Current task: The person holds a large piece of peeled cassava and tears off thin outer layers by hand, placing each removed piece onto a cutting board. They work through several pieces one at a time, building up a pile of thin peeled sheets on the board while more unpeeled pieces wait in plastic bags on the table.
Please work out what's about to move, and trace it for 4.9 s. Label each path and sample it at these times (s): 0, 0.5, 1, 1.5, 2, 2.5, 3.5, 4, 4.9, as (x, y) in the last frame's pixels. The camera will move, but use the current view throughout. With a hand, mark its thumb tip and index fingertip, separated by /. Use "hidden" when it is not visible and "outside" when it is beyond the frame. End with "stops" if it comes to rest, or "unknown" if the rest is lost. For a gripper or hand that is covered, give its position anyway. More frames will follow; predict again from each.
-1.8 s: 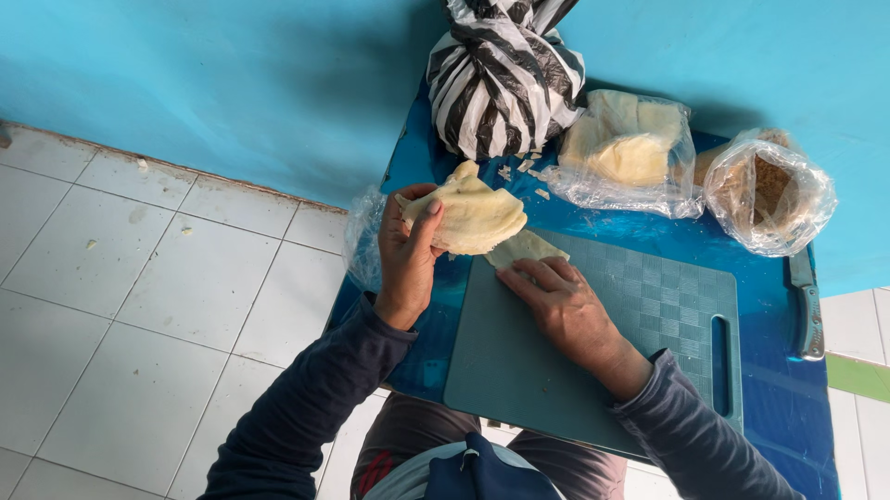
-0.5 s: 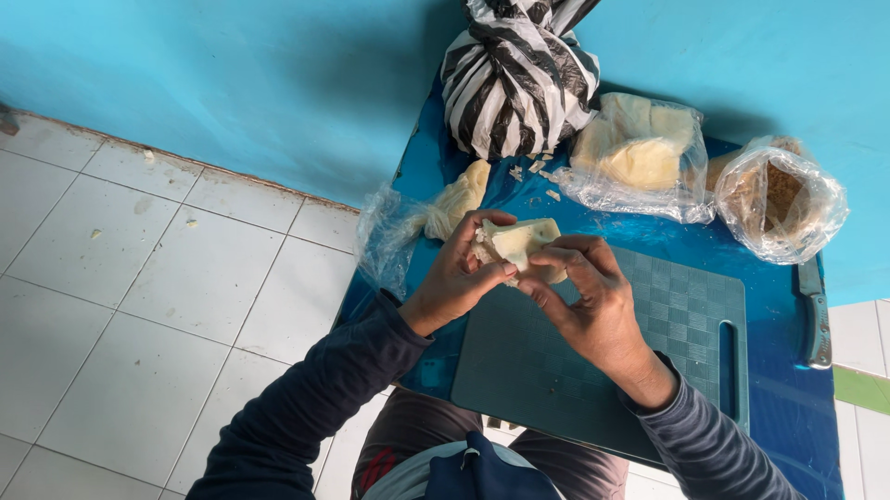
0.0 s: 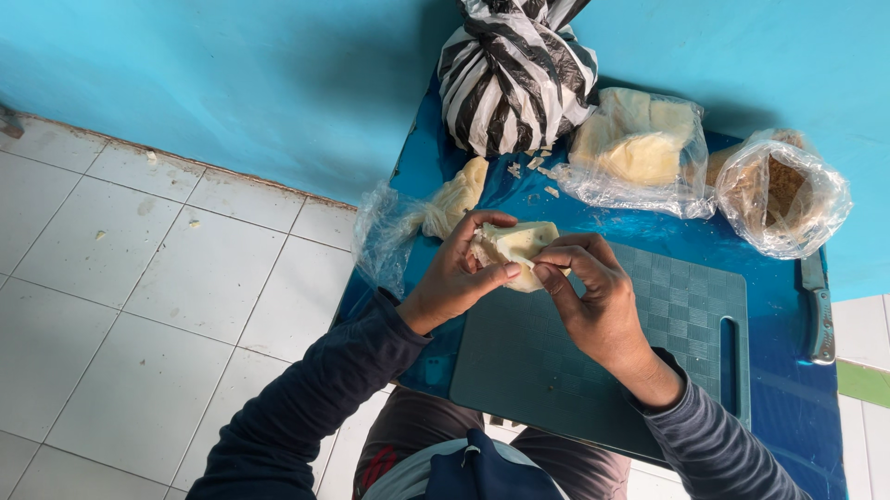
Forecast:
stack of pale yellow sheets: (517, 253) (514, 264) (529, 267) (473, 204) (469, 198) (473, 200) (502, 236) (509, 253) (475, 206)
thin pale sheet: (524, 258) (525, 261) (580, 249) (595, 227) (520, 245) (519, 247) hidden hidden hidden
thin pale sheet: hidden hidden hidden hidden hidden hidden (513, 241) (575, 248) (527, 251)
left hand: (514, 269)/(513, 224) (515, 267)/(515, 231) (511, 259)/(513, 228) (440, 193)/(435, 173) (436, 187)/(431, 169) (443, 189)/(437, 172) (496, 241)/(492, 207) (495, 243)/(496, 218) (453, 196)/(447, 174)
right hand: (537, 272)/(538, 260) (538, 272)/(536, 261) (611, 231)/(599, 226) (608, 211)/(606, 204) (523, 282)/(510, 254) (516, 286)/(504, 257) (509, 256)/(524, 236) (614, 230)/(607, 224) (525, 293)/(510, 262)

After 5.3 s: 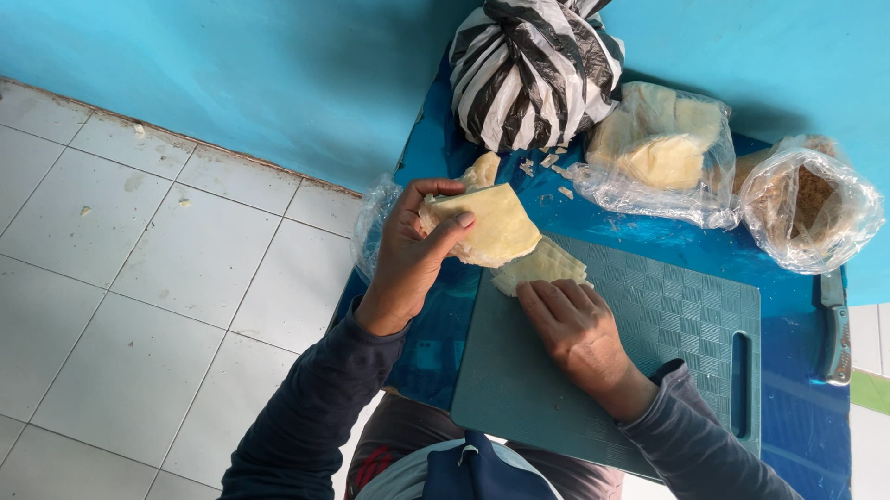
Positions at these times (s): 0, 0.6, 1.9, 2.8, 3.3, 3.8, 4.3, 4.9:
stack of pale yellow sheets: (489, 226) (487, 233) (489, 227) (530, 272) (533, 273) (537, 274) (545, 276) (550, 284)
thin pale sheet: (541, 272) (617, 246) (537, 269) hidden hidden hidden hidden hidden
left hand: (467, 218)/(460, 190) (464, 222)/(459, 195) (469, 218)/(464, 190) (523, 280)/(521, 240) (529, 305)/(530, 243) (537, 303)/(535, 249) (547, 313)/(548, 256) (551, 301)/(546, 260)
right hand: (536, 313)/(522, 282) (629, 231)/(624, 225) (528, 306)/(515, 279) (523, 318)/(552, 271) (552, 316)/(555, 293) (563, 308)/(559, 295) (569, 311)/(569, 297) (584, 308)/(583, 295)

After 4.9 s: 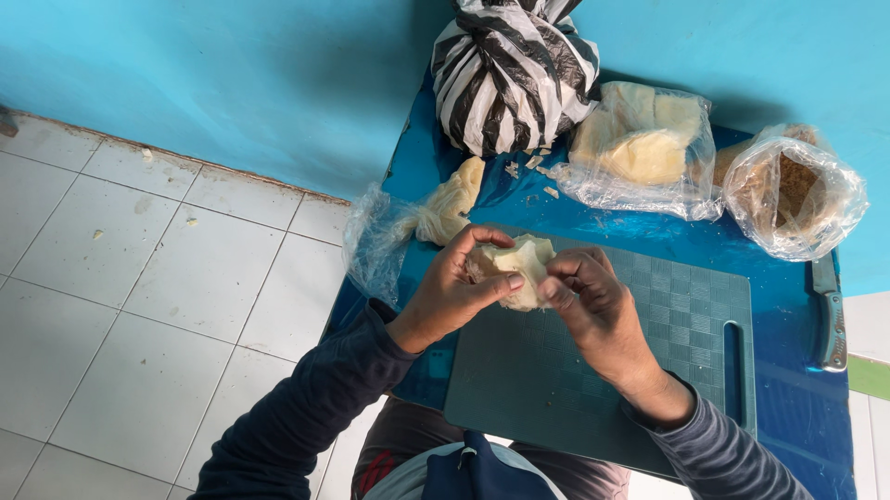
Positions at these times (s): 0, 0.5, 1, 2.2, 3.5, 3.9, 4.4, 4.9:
stack of pale yellow sheets: (515, 269) (513, 265) (507, 248) (460, 206) (518, 270) (525, 276) stops
thin pale sheet: (533, 268) (561, 261) (609, 240) (517, 262) hidden hidden hidden hidden
thin pale sheet: hidden hidden hidden hidden hidden (534, 265) (552, 269) (558, 269)
left hand: (515, 285)/(511, 248) (504, 270)/(500, 240) (481, 248)/(476, 216) (435, 209)/(423, 181) (519, 297)/(523, 245) (517, 285)/(520, 252) (521, 283)/(520, 259) (514, 277)/(511, 254)
right hand: (545, 290)/(545, 278) (591, 251)/(584, 242) (654, 224)/(646, 213) (514, 311)/(502, 276) (539, 283)/(547, 273) (556, 277)/(558, 267) (566, 272)/(564, 264) (575, 260)/(564, 248)

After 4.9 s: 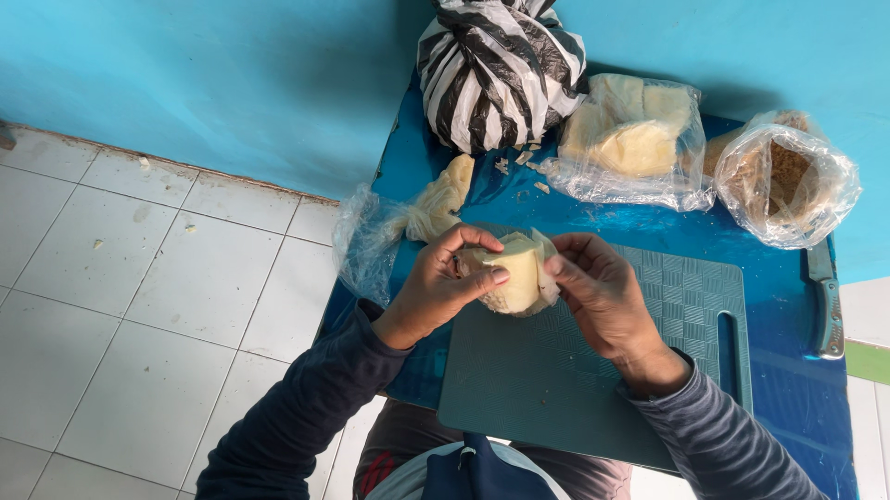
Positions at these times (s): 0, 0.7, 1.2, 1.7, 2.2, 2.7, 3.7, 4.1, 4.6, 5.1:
stack of pale yellow sheets: (508, 278) (505, 277) (501, 270) (443, 211) (442, 213) (443, 218) (445, 222) stops
thin pale sheet: (544, 267) (556, 264) (586, 241) (578, 246) (507, 281) (492, 289) (501, 293) (495, 291) (495, 289) (504, 286)
left hand: (500, 277)/(496, 254) (488, 265)/(486, 246) (479, 257)/(475, 236) (409, 204)/(399, 191) (413, 208)/(404, 192) (416, 212)/(409, 198) (420, 217)/(413, 203) stops
right hand: (561, 258)/(551, 245) (578, 251)/(574, 237) (618, 229)/(605, 224) (596, 243)/(600, 237) (511, 312)/(501, 290) (513, 300)/(507, 292) (549, 311)/(557, 302) (552, 305)/(561, 293) (554, 304)/(562, 297) (569, 316)/(581, 292)

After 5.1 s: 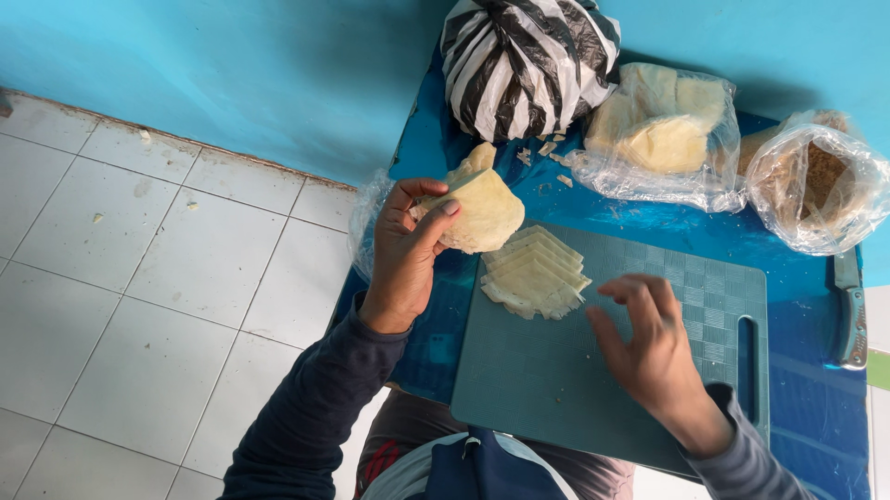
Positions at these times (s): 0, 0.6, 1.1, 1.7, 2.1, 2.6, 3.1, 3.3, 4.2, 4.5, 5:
stack of pale yellow sheets: (477, 214) (480, 214) (499, 241) (524, 265) (520, 268) (517, 269) (531, 288) (528, 289) (529, 291) (529, 291) (526, 275)
thin pale sheet: hidden hidden hidden hidden hidden hidden (554, 274) (554, 272) (570, 282) (579, 278) (602, 257)
left hand: (450, 208)/(442, 192) (453, 206)/(446, 188) (473, 227)/(466, 208) (512, 303)/(526, 246) (518, 294)/(525, 252) (524, 296)/(523, 256) (522, 294)/(522, 259) (519, 290)/(519, 256) (518, 297)/(518, 262) (514, 299)/(515, 266) (493, 271)/(490, 237)
right hand: (593, 313)/(607, 289) (536, 421)/(538, 364) (540, 430)/(531, 368) (534, 309)/(560, 274) (546, 303)/(556, 290) (545, 309)/(549, 295) (591, 272)/(588, 261) (572, 287)/(574, 263) (588, 282)/(583, 257) (601, 273)/(592, 261) (655, 248)/(643, 237)

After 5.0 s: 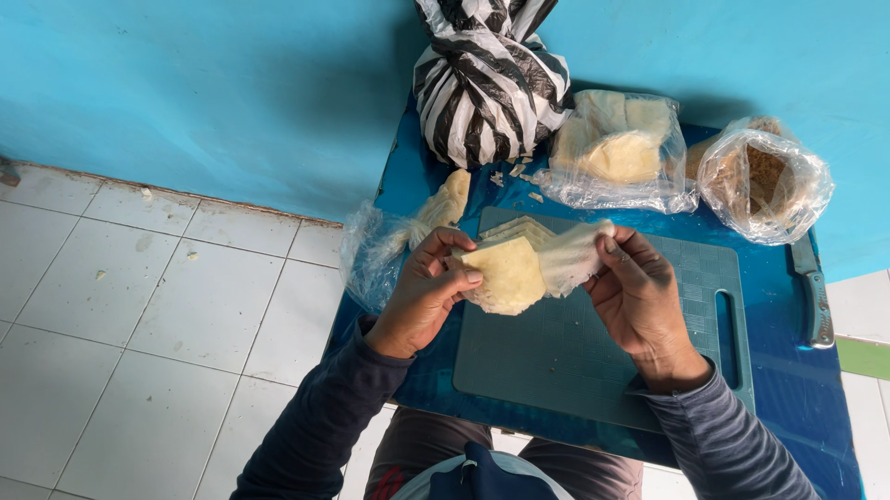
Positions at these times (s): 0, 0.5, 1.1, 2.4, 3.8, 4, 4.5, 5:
stack of pale yellow sheets: (502, 276) (462, 237) (461, 233) (488, 260) (496, 269) (462, 237) stops
thin pale sheet: (572, 257) (600, 238) (524, 261) (533, 271) (533, 271) (533, 271) hidden hidden
thin pale sheet: hidden hidden hidden hidden (598, 246) (590, 227) (529, 272) (522, 273)
left hand: (473, 275)/(468, 246) (430, 242)/(420, 215) (437, 237)/(424, 214) (474, 267)/(468, 242) (474, 276)/(465, 246) (443, 248)/(429, 221) stops
right hand: (611, 242)/(601, 234) (602, 226)/(603, 222) (519, 287)/(514, 267) (561, 258)/(564, 239) (634, 220)/(624, 218) (597, 238)/(601, 231) (518, 305)/(509, 277) (513, 311)/(503, 282)

